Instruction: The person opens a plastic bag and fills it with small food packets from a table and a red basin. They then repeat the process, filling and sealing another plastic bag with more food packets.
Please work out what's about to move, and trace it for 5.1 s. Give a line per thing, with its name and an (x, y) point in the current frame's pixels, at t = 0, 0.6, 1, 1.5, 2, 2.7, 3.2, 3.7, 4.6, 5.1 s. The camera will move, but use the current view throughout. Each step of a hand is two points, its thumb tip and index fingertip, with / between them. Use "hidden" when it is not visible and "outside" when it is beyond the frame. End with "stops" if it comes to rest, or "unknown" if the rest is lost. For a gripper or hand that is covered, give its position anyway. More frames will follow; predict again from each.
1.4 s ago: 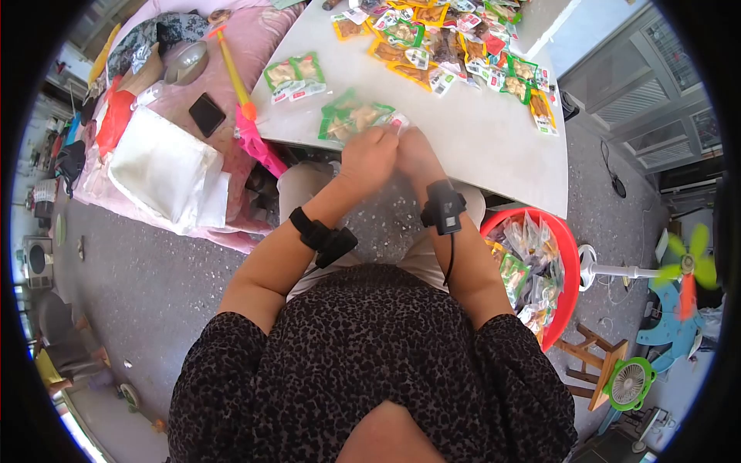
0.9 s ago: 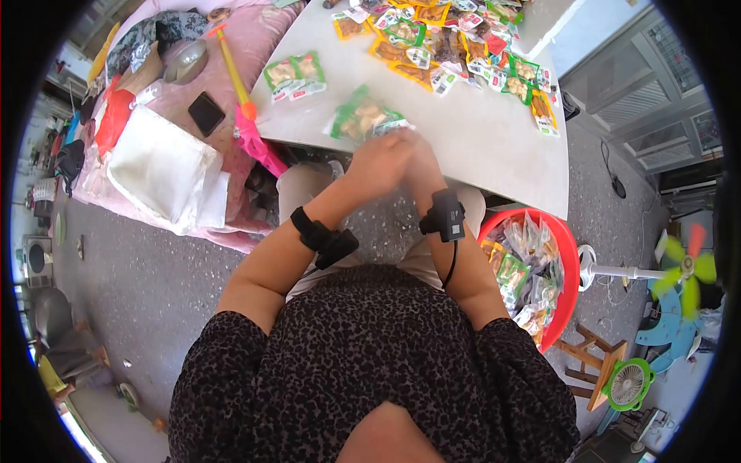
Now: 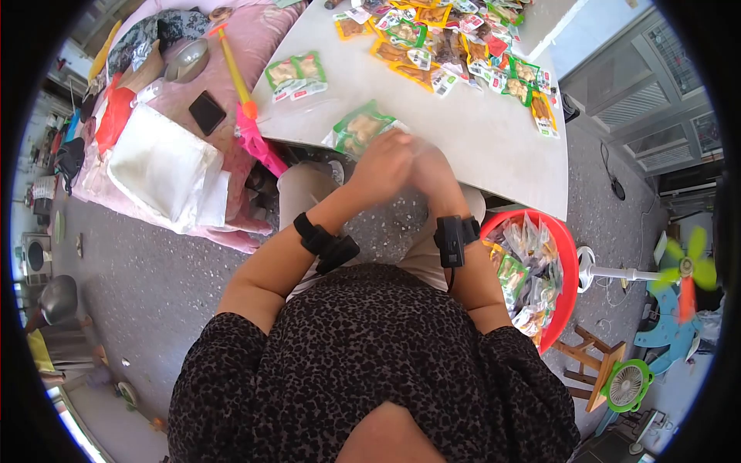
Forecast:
clear plastic bag filled with green snack packets: (366, 130) (375, 134) (403, 136) (402, 195) (527, 242) (519, 282) stops
empty clear plastic bag: hidden hidden hidden hidden hidden hidden hidden hidden (184, 175) (319, 112)
left hand: (410, 163)/(412, 153) (400, 195)/(404, 175) (380, 120)/(385, 116) (407, 177)/(415, 175) (347, 177)/(347, 174) (332, 190)/(332, 187) (324, 188)/(323, 184) (195, 153)/(187, 146) (179, 164)/(176, 165) (356, 144)/(355, 123)
right hand: (397, 151)/(393, 147) (436, 149)/(434, 141) (469, 115)/(463, 112) (440, 207)/(444, 194) (548, 257)/(549, 255) (550, 331)/(549, 332) (515, 238)/(515, 235) (446, 208)/(448, 199) (447, 204)/(448, 195) (372, 141)/(369, 134)

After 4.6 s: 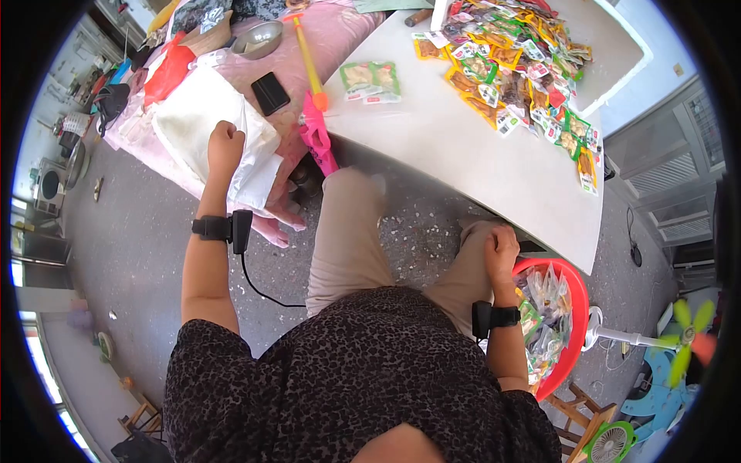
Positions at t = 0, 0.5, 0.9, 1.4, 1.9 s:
empty clear plastic bag: (241, 145) (404, 120) (436, 106) (433, 117) (431, 114)
green snack packet with white label: (566, 141) (566, 141) (566, 141) (566, 141) (546, 126)
left hand: (238, 133)/(235, 133) (431, 160)/(434, 140) (451, 146)/(458, 134) (451, 152)/(453, 147) (452, 150)/(452, 146)
right hand: (492, 238)/(495, 230) (447, 161)/(443, 154) (473, 151)/(468, 152) (545, 139)/(545, 134) (563, 137)/(564, 131)

